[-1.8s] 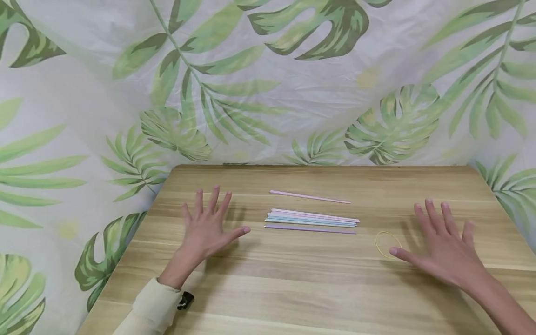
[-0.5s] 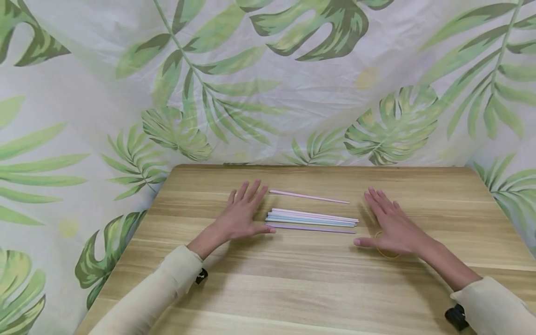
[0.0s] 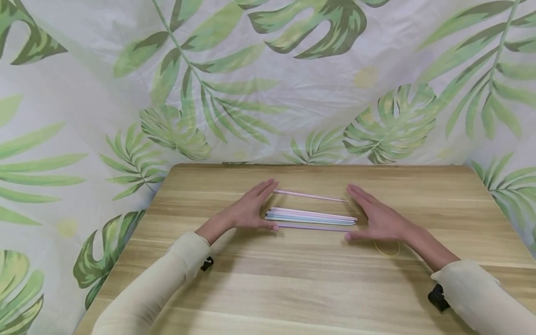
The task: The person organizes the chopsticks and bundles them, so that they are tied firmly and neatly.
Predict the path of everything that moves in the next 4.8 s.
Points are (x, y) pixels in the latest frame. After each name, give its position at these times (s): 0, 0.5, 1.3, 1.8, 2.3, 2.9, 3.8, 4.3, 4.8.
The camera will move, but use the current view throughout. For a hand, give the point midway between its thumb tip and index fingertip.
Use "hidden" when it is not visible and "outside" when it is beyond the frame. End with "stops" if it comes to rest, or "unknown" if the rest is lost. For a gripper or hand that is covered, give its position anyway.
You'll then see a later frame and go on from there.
bunch of pastel chopsticks: (312, 219) (312, 219) (313, 218) (312, 219) (312, 225) (313, 228) stops
left hand: (267, 204) (273, 203) (274, 208) (275, 215) (275, 223) (275, 225) stops
right hand: (335, 211) (327, 209) (326, 214) (326, 220) (326, 223) (326, 229) stops

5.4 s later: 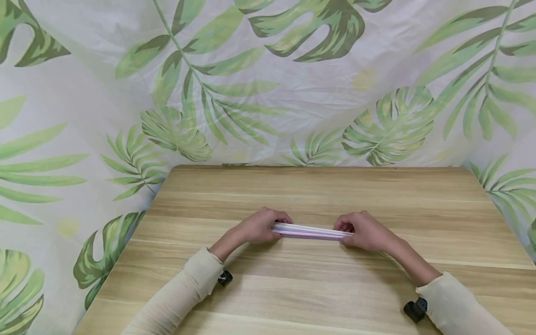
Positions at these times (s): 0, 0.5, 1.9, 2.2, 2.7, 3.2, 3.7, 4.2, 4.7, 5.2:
bunch of pastel chopsticks: (313, 232) (314, 232) (316, 213) stops
left hand: (277, 229) (276, 229) (276, 213) (280, 214) (283, 214) (285, 212) (283, 215) stops
right hand: (326, 235) (326, 235) (332, 216) (330, 215) (329, 214) (328, 213) (325, 215) (329, 207) (337, 199) (335, 201)

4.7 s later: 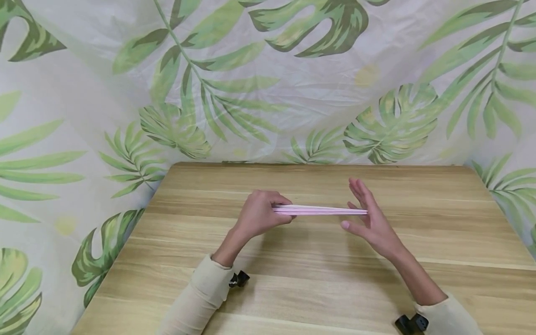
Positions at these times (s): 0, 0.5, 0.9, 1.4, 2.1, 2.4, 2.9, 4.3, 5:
right hand: (338, 198) (336, 200) (335, 202) (334, 204) (332, 207) (331, 206) (333, 205) (348, 203) (369, 221)

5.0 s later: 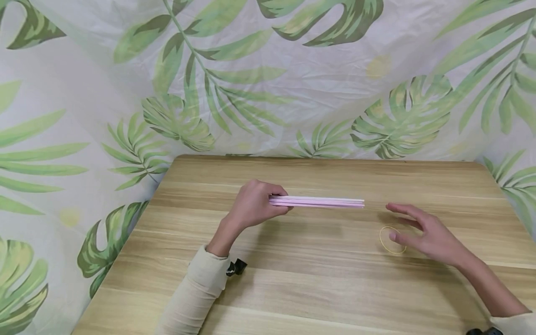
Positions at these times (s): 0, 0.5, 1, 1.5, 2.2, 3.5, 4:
yellow rubber band: (393, 239) (393, 239) (393, 239) (392, 242) (387, 231) (362, 209) (354, 206)
right hand: (377, 218) (376, 226) (375, 227) (374, 227) (374, 215) (349, 198) (345, 205)

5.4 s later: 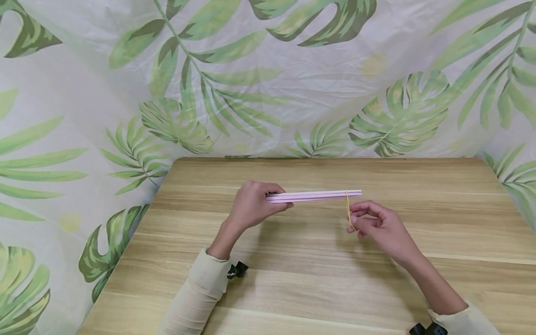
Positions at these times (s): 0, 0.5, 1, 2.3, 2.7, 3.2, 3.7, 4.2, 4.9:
bunch of pastel chopsticks: (314, 195) (315, 197) (316, 197) (319, 193) (319, 201) (324, 208) (322, 204) (319, 197) (312, 191)
yellow rubber band: (349, 211) (345, 217) (342, 219) (361, 212) (365, 212) (359, 216) (357, 217) (355, 212) (346, 209)
right hand: (339, 215) (330, 225) (325, 224) (343, 201) (348, 201) (337, 211) (340, 214) (345, 214) (333, 220)

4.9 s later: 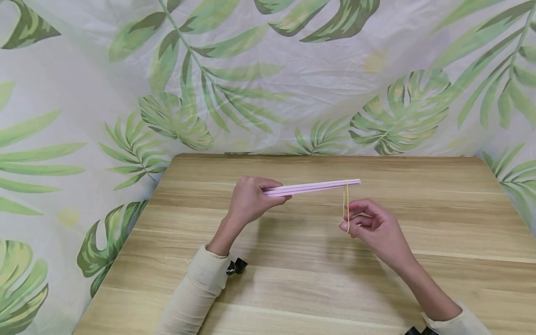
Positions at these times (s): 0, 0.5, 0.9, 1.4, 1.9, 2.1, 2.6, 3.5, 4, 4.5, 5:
bunch of pastel chopsticks: (312, 188) (313, 187) (313, 185) (315, 184) (317, 190) (317, 193) (317, 197) (321, 203) (321, 200) (319, 198) (322, 206)
yellow rubber band: (346, 207) (347, 212) (351, 213) (351, 210) (353, 212) (358, 212) (364, 212) (359, 212) (358, 206) (355, 201) (349, 208)
right hand: (333, 217) (328, 216) (336, 215) (338, 204) (336, 205) (345, 200) (350, 195) (340, 208) (349, 206) (345, 201) (332, 206)

